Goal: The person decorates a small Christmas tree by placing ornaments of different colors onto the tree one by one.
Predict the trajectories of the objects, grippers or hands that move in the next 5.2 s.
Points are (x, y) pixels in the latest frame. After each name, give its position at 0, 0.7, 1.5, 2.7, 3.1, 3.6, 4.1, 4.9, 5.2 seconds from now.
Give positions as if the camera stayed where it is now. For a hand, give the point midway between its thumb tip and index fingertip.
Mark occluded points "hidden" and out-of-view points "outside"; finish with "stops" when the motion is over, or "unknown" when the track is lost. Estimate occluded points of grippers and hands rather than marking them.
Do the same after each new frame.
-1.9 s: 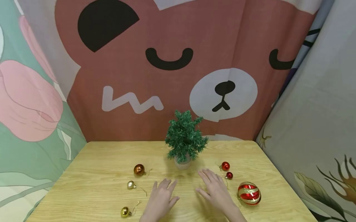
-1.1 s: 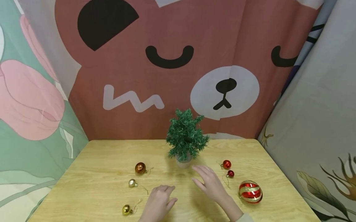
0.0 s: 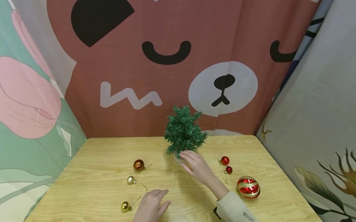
shiny gold ball ornament: (125, 207) (125, 207) (125, 207) (125, 207) (125, 207) (125, 207) (127, 204) (135, 188) (140, 183)
left hand: (171, 198) (167, 200) (152, 200) (130, 199) (131, 202) (131, 204) (132, 204) (140, 188) (144, 183)
right hand: (181, 160) (174, 153) (172, 149) stops

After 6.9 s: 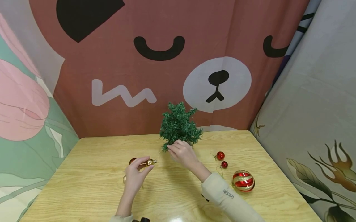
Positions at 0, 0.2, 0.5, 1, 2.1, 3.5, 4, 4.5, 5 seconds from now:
shiny gold ball ornament: (150, 162) (151, 161) (151, 160) (155, 155) stops
left hand: (153, 162) (154, 160) (155, 159) (158, 155) stops

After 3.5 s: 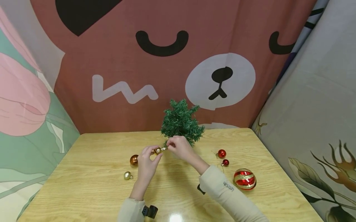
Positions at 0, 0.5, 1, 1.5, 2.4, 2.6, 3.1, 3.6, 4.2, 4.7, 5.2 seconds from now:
shiny gold ball ornament: (157, 150) (157, 151) (158, 152) (158, 152) (159, 149) (159, 149) (158, 151) (160, 153) (161, 153) (163, 154) (165, 153)

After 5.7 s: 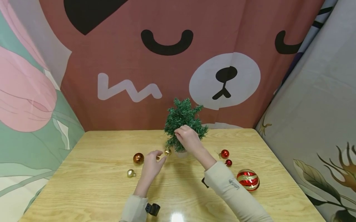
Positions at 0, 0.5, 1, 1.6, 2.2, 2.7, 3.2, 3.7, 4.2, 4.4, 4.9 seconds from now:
pale matte gold ball ornament: (131, 173) (131, 173) (131, 173) (131, 173) (131, 173) (131, 173) (131, 173) (131, 172) (130, 171) (131, 169) (134, 163)
left hand: (166, 155) (161, 156) (154, 156) (142, 157) (130, 161) (129, 166) (131, 169) (131, 172) (131, 171) (131, 169) (135, 162)

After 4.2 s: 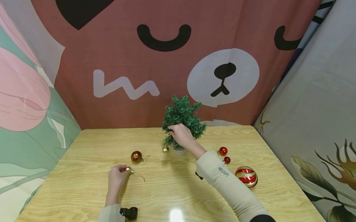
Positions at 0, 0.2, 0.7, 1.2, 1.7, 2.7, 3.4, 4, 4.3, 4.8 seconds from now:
pale matte gold ball ornament: (128, 170) (128, 168) (132, 162) (137, 153) (141, 146) (152, 134) (156, 129) (159, 128) (156, 128) (154, 129)
left hand: (129, 170) (129, 168) (133, 161) (138, 151) (143, 144) (153, 132) (158, 128) (160, 127) (158, 128) (156, 128)

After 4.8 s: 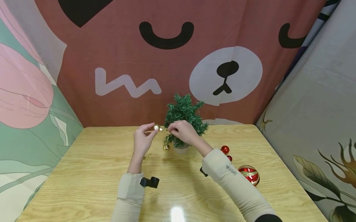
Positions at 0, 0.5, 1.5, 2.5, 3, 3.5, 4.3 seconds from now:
pale matte gold ball ornament: (156, 128) (158, 129) (161, 129) (162, 133) (163, 134) (165, 135) (167, 139)
left hand: (158, 127) (159, 127) (163, 127) (164, 133) (164, 134) (164, 135) (164, 138)

